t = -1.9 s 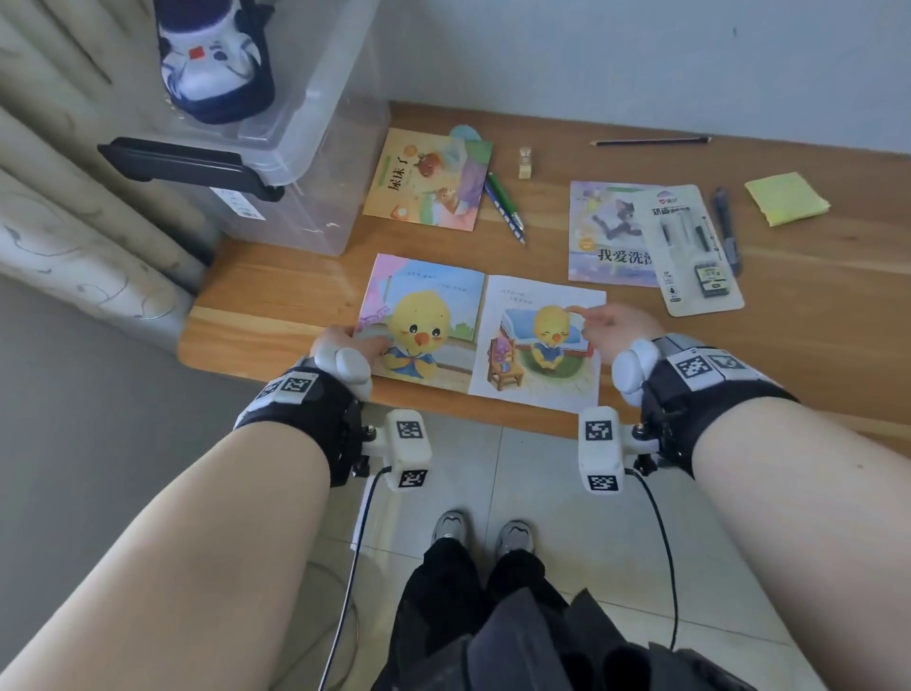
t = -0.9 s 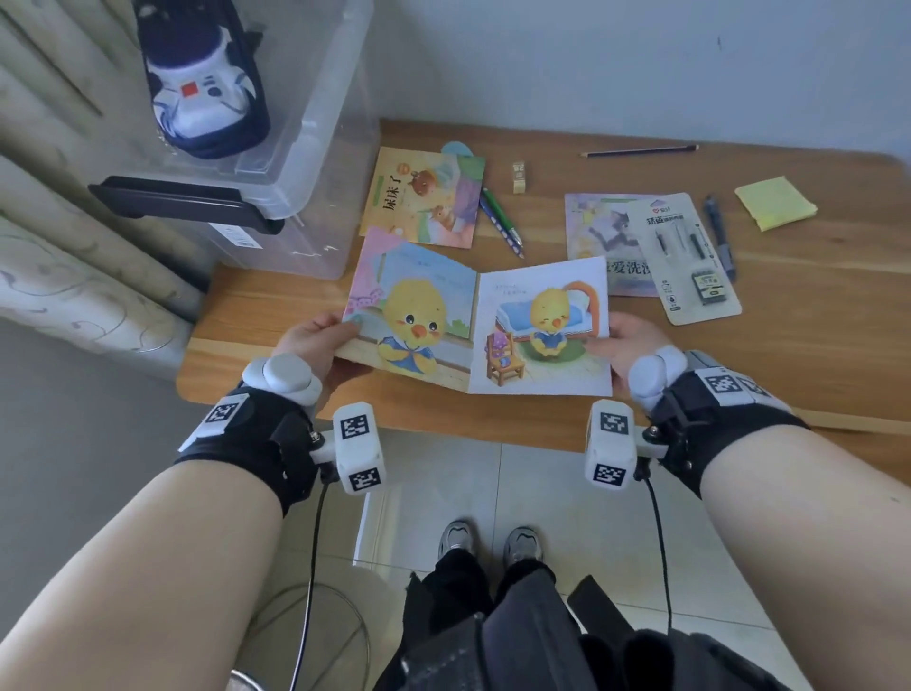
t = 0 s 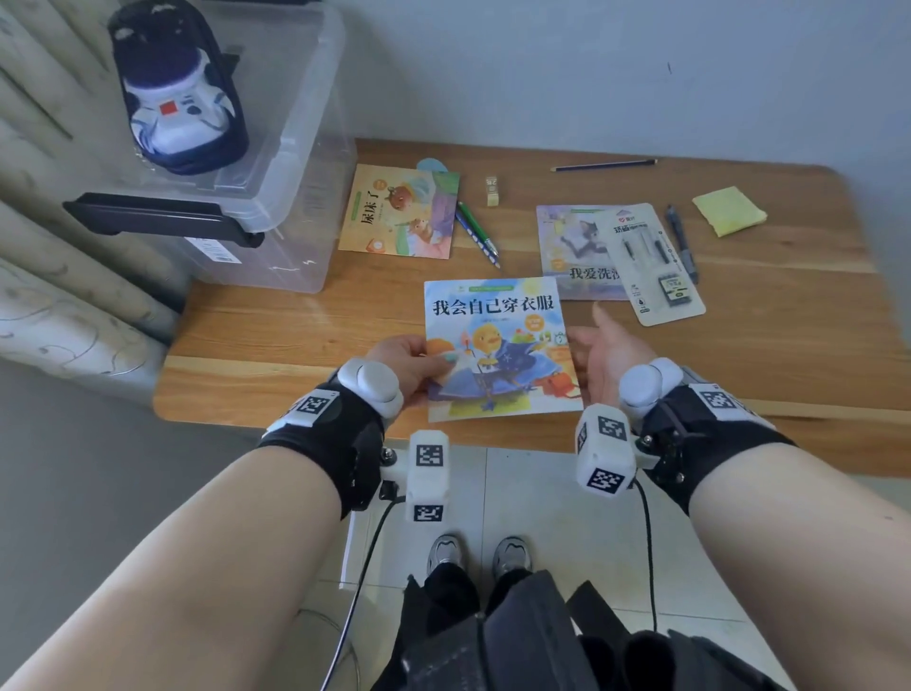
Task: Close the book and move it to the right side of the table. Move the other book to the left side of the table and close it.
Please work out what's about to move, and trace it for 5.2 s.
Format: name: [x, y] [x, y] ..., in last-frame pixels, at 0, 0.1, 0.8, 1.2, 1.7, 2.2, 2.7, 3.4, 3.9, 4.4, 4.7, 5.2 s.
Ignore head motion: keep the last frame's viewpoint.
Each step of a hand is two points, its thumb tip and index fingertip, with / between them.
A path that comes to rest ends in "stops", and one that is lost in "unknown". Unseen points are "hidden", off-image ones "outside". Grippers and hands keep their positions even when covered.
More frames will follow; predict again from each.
picture book with yellow chick: [501, 348] [489, 344] [525, 338] [487, 337] [422, 403] [422, 403] [422, 403] [422, 403] hidden hidden hidden hidden
purple picture book with cat: [581, 252] [581, 252] [581, 252] [581, 252] [581, 252] [581, 252] [226, 399] [97, 449] [315, 355] [355, 326] [486, 270] [580, 388]
yellow picture book with bear: [400, 211] [400, 211] [400, 211] [400, 211] [400, 211] [400, 211] [400, 211] [400, 211] [400, 211] [204, 380] [324, 371] [530, 423]
white pen refill package: [652, 264] [652, 264] [652, 264] [652, 264] [652, 264] [652, 264] [652, 264] [247, 401] outside stops
gray gel pen: [682, 244] [682, 244] [682, 244] [682, 244] [682, 244] [682, 244] [311, 314] [689, 397] stops
left hand: [455, 361]/[450, 359] [448, 357]/[441, 356] [342, 317]/[346, 328] [294, 314]/[299, 324] [185, 316]/[189, 318] [175, 343]/[160, 362] [178, 423]/[168, 430] [37, 484]/[37, 484] [165, 426]/[177, 440] [227, 438]/[222, 407] [282, 408]/[292, 387] [540, 406]/[539, 432]
right hand: [581, 312]/[544, 340] [549, 324]/[530, 340] [580, 353]/[568, 334] [533, 334]/[536, 338] [408, 261]/[404, 275] [304, 317]/[334, 297] [328, 340]/[336, 330] [211, 402]/[218, 365] [299, 355]/[306, 347] [348, 335]/[356, 322] [499, 312]/[494, 296] [679, 445]/[694, 458]

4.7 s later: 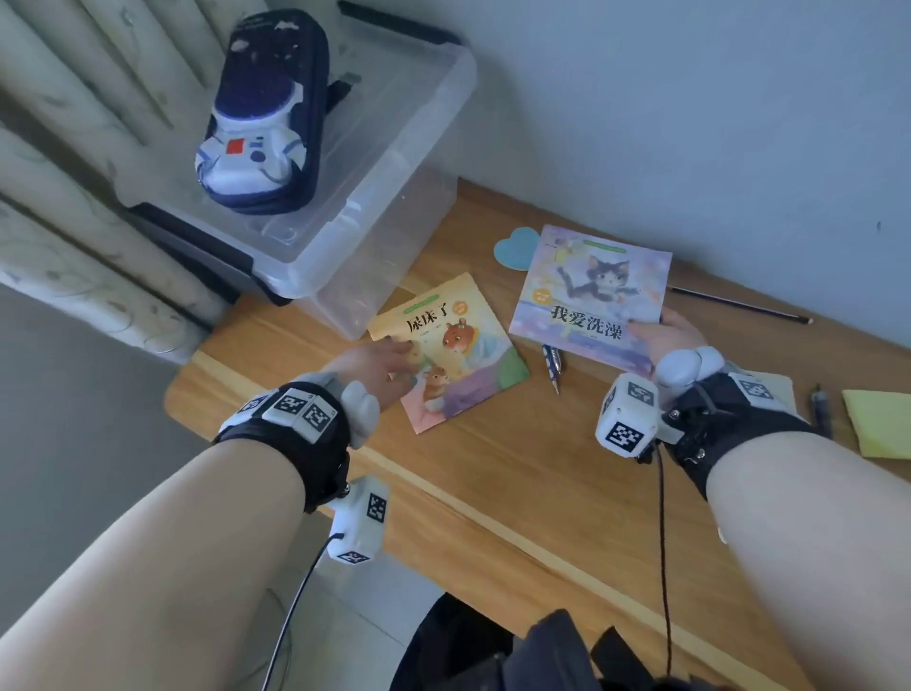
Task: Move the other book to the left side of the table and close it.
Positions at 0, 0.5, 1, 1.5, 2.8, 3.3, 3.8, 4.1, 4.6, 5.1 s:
purple picture book with cat: [592, 298] [744, 469] [810, 548] [841, 536] [791, 531] [784, 533] [713, 495] [669, 419] [615, 381] [618, 395]
yellow picture book with bear: [450, 350] [712, 487] [832, 524] outside hidden hidden hidden [734, 406] hidden hidden
left hand: [415, 372]/[421, 358] [663, 423]/[654, 449] [758, 518]/[738, 508] [801, 521]/[799, 497] [743, 508]/[716, 503] unknown
right hand: [626, 331]/[621, 317] [797, 499]/[812, 516] [855, 578]/[857, 595] [883, 561]/outside [869, 547]/[854, 556] [847, 556]/[891, 580] [754, 515]/[746, 491] [705, 425]/[717, 436] [652, 409]/[652, 415] [653, 425]/[669, 429]

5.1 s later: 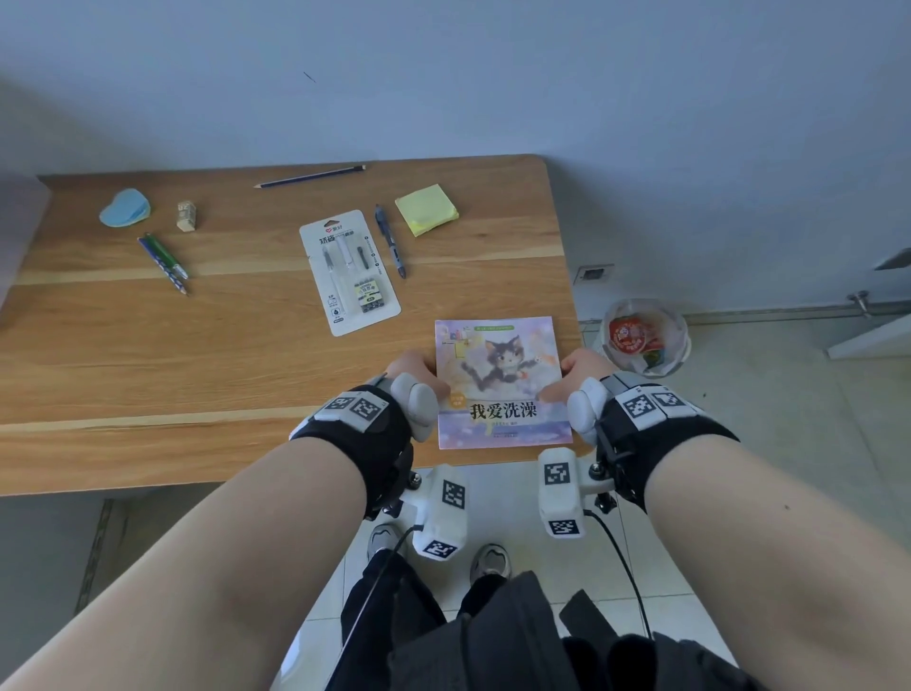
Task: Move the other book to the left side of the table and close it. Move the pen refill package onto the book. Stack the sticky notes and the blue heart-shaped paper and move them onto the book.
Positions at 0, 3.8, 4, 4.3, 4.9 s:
purple picture book with cat: [501, 382] [475, 325] stops
white pen refill package: [349, 272] hidden hidden [309, 341] [309, 341]
left hand: [444, 390]/[450, 390] [390, 305]/[397, 307] [367, 304]/[373, 303] [318, 293]/[322, 294] [189, 319]/[198, 322]

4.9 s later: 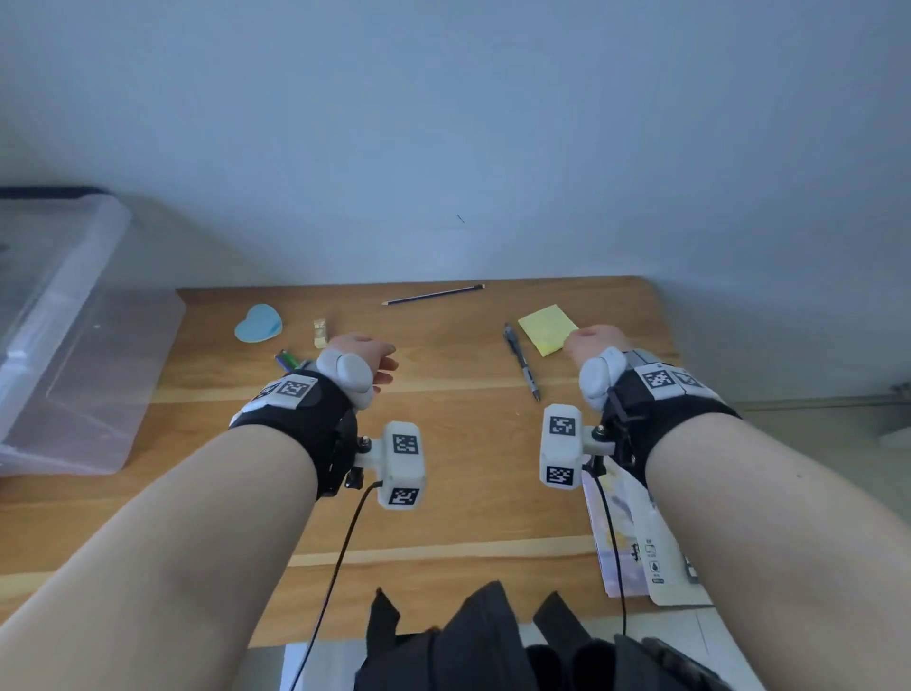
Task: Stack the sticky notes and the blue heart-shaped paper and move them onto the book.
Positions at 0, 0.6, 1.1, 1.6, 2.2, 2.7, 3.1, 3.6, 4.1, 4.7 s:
yellow sticky note pad: [548, 329] [548, 329] [620, 324] [651, 359] [656, 353] [658, 349] [644, 405] [643, 433] [645, 434] [619, 501]
blue heart-shaped paper: [259, 323] [259, 323] [259, 323] [259, 323] [426, 325] [460, 303] [556, 364] [641, 326] [647, 320] [624, 376]
left hand: [390, 349]/[391, 349] [393, 337]/[398, 339] [399, 336]/[408, 343] [402, 342]/[413, 345] [448, 337]/[384, 319] [459, 315]/[434, 294] [529, 346]/[529, 323] [596, 296]/[590, 282] [605, 320]/[599, 301] [600, 366]/[590, 334]
right hand: [569, 344]/[569, 339] [574, 335]/[601, 319] [592, 320]/[615, 319] [614, 324]/[615, 328] [602, 360]/[613, 334] [621, 356]/[625, 306] [610, 340]/[613, 356] [586, 319]/[613, 352] [594, 335]/[600, 344] [594, 374]/[599, 402]

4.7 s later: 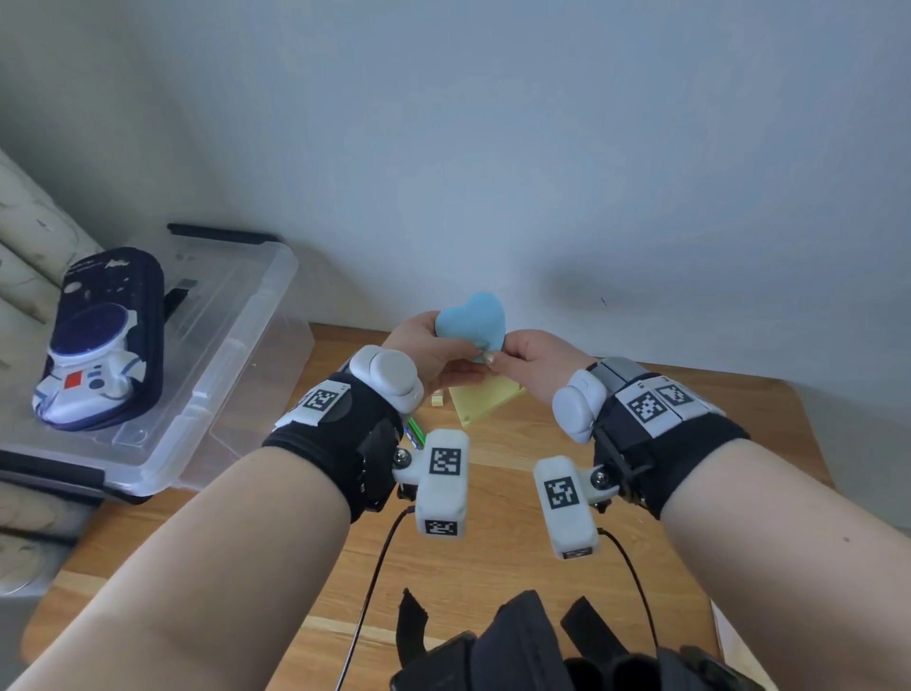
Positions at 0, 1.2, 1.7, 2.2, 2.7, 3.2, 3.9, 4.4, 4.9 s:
yellow sticky note pad: [484, 398] [850, 585] [842, 607] [837, 631] [697, 582] [436, 458] [427, 410] [523, 394] hidden
blue heart-shaped paper: [473, 323] hidden [745, 571] [795, 621] [658, 549] [429, 446] [429, 404] [512, 387] hidden
left hand: [484, 343]/[478, 327] [703, 484]/[694, 500] [667, 516]/[671, 522] [715, 566]/[702, 528] [616, 514]/[597, 496] [439, 443]/[419, 421] [434, 424]/[424, 415] [466, 383]/[462, 389] [482, 376]/[487, 380]
right hand: [483, 351]/[494, 374] [734, 538]/[733, 537] [772, 576]/[756, 558] [740, 590]/[736, 583] [651, 537]/[641, 530] [450, 466]/[450, 464] [450, 435]/[463, 448] [536, 394]/[553, 403] [563, 379]/[567, 388]

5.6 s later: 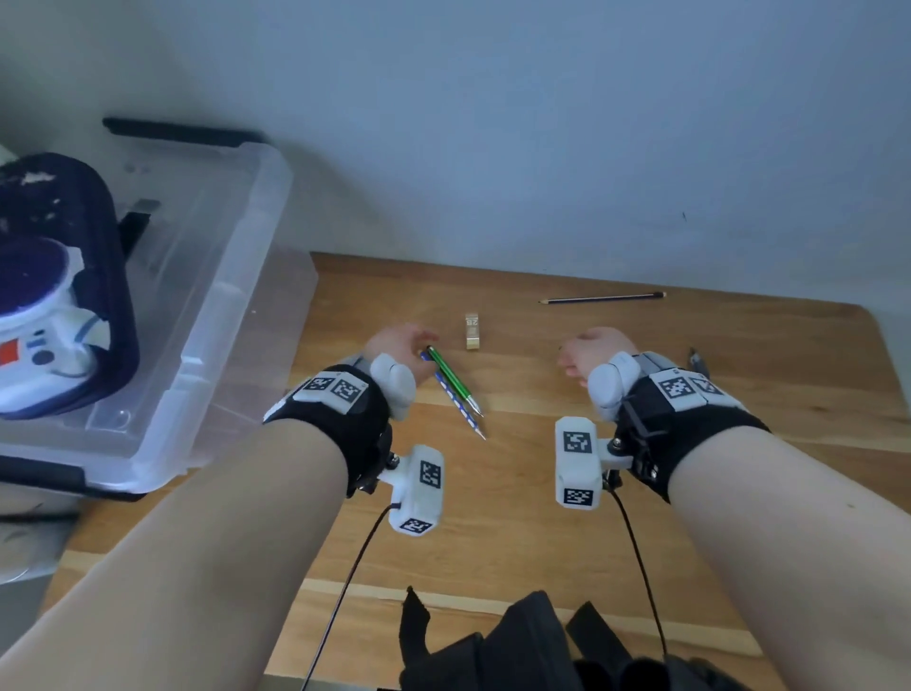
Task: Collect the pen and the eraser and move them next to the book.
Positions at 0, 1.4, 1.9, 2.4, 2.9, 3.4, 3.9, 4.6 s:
green pen and blue patterned pencil: [454, 388] [362, 343] [390, 365] [374, 362] [453, 368] [506, 407] [625, 551] [659, 630]
gray gel pen: [697, 362] [515, 341] [432, 337] [396, 371] [466, 387] [515, 429] [650, 557] [681, 598]
dark blue wooden pencil: [604, 298] [604, 298] [604, 298] [604, 298] [604, 298] [630, 378] [630, 521] [675, 587]
left hand: [435, 361]/[437, 334] [386, 348]/[390, 367] [409, 361]/[433, 379] [396, 359]/[414, 374] [469, 387]/[483, 398] [525, 429]/[536, 447] [630, 599]/[639, 618] [533, 530]/[510, 493]
right hand: [564, 348]/[557, 358] [519, 364]/[517, 366] [426, 341]/[419, 337] [420, 407]/[386, 383] [610, 384]/[605, 360] [647, 405]/[640, 393] [599, 538]/[603, 570] [637, 583]/[653, 627]

